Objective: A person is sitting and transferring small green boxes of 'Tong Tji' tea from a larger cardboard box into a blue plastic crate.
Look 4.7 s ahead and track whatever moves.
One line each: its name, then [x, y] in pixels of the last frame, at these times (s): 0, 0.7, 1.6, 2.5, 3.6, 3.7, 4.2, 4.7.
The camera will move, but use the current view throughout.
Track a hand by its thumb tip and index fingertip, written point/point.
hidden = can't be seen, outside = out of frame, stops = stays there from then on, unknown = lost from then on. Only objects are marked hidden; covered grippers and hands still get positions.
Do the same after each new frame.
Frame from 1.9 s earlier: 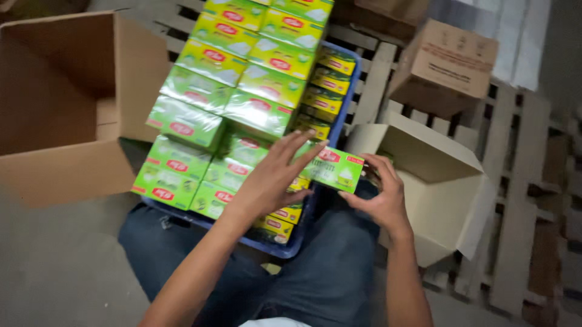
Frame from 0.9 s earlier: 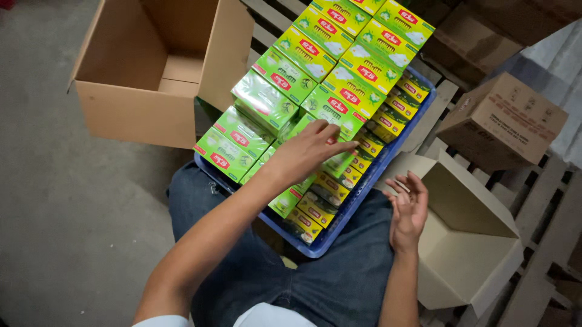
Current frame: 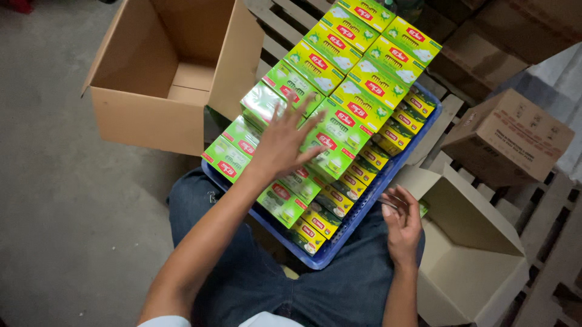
green tea box: [397, 239] [397, 239] [397, 239] [397, 239] [397, 239] [397, 239] [396, 240] [408, 244]
left hand: [332, 150]/[327, 113] [333, 143]/[313, 96] [348, 128]/[310, 89] [347, 123]/[313, 86] [403, 192]/[413, 186] [407, 191]/[417, 185] [416, 189]/[424, 185] [416, 191]/[423, 186]
right hand: [386, 209]/[402, 188] [377, 208]/[387, 186] [366, 208]/[379, 184] [372, 210]/[382, 188] [406, 253]/[408, 258] [401, 247]/[405, 254] [383, 231]/[397, 243] [392, 238]/[410, 248]

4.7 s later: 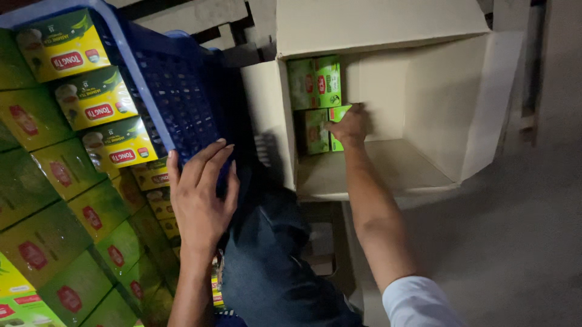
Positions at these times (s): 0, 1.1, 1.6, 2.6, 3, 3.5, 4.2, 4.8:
green tea box: [340, 127] [369, 104] [333, 145] outside outside outside outside outside
left hand: [234, 163]/[233, 149] [232, 176]/[237, 167] [218, 250]/[214, 234] outside outside outside outside outside
right hand: [328, 124]/[355, 110] [361, 129]/[394, 106] [354, 161]/[378, 130] outside outside [176, 306]/[170, 298] [186, 277]/[181, 264] [186, 273]/[182, 261]

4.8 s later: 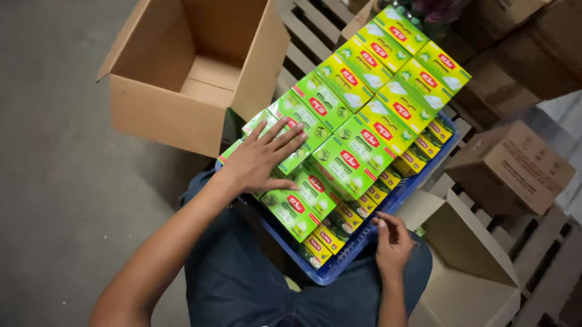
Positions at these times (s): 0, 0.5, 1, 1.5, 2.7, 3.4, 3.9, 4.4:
green tea box: [419, 236] [419, 236] [419, 236] [419, 236] [419, 245] [447, 255] [473, 253] [377, 245]
left hand: [297, 191]/[307, 136] [306, 182]/[308, 136] [395, 235]/[419, 196] [416, 219]/[425, 215] [424, 215]/[433, 214] [437, 217]/[447, 213] [440, 266]/[470, 250] [357, 258]/[392, 226]
right hand: [384, 221]/[379, 215] [382, 223]/[378, 216] [430, 270]/[438, 263] [394, 273]/[391, 270] [389, 248]/[418, 260] [427, 270]/[448, 269] [453, 279]/[490, 259] [367, 265]/[395, 226]

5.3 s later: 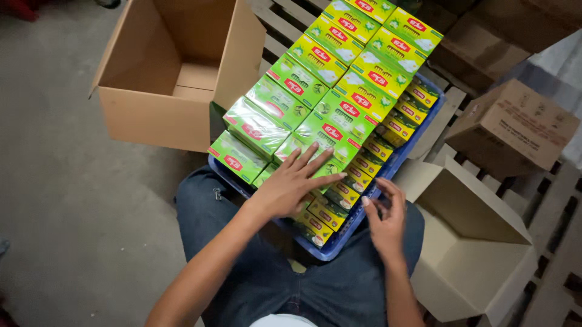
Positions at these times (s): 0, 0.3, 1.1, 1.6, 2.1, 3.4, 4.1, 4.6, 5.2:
open pale cardboard box: [466, 243] [466, 243] [466, 243] [466, 243] [466, 243] [468, 234] [486, 258] [490, 274] [454, 249]
left hand: [311, 195]/[344, 174] [302, 143]/[298, 111] [321, 135]/[312, 96] [324, 139]/[315, 97] [322, 139]/[314, 96] [411, 204]/[398, 195] [466, 244]/[469, 218] [419, 235]/[427, 222] [383, 227]/[380, 223]
right hand: [365, 198]/[379, 180] [338, 182]/[373, 164] [347, 144]/[378, 133] [344, 143]/[372, 131] [358, 129]/[380, 120] [483, 255]/[497, 252] outside/[486, 326] [408, 272]/[405, 285] [409, 270]/[404, 289]

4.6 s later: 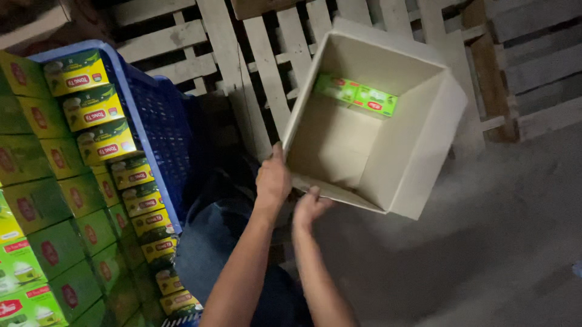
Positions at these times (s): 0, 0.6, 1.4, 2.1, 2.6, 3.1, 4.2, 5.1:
green tea box: [376, 101] [376, 101] [334, 99] [325, 129] [311, 137] [225, 263] outside outside
open pale cardboard box: [366, 123] [326, 128] [328, 134] [328, 135] [305, 144] stops
left hand: [281, 168]/[278, 145] [265, 174]/[262, 172] [261, 158]/[257, 158] [266, 165]/[259, 157] [263, 176]/[259, 151] [235, 247]/[210, 200] outside outside
right hand: [315, 188]/[327, 194] [306, 198]/[324, 206] [337, 125]/[343, 101] [318, 150]/[335, 134] [320, 154]/[325, 122] [266, 238]/[244, 193] [154, 297]/[143, 256] [164, 282]/[148, 244]

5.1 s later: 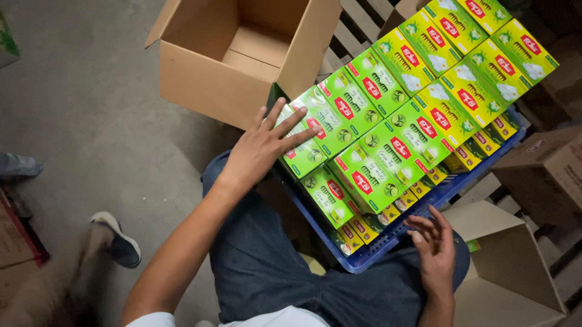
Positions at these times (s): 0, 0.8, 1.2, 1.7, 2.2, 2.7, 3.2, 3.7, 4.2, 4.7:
left hand: [285, 144]/[316, 129] [290, 158]/[332, 135] [295, 152]/[333, 138] [281, 153]/[332, 135] [364, 137]/[370, 104] [376, 141]/[382, 98] [392, 166]/[406, 118] [426, 152]/[436, 103] [453, 138]/[464, 90] [460, 165]/[484, 122]
right hand: [417, 233]/[431, 208] [411, 231]/[426, 206] [409, 232]/[421, 208] [405, 229]/[415, 208] [340, 168]/[387, 138] [441, 171]/[450, 151] [440, 163]/[460, 153] [491, 119]/[497, 121] [507, 97]/[516, 99] [485, 248]/[486, 242]

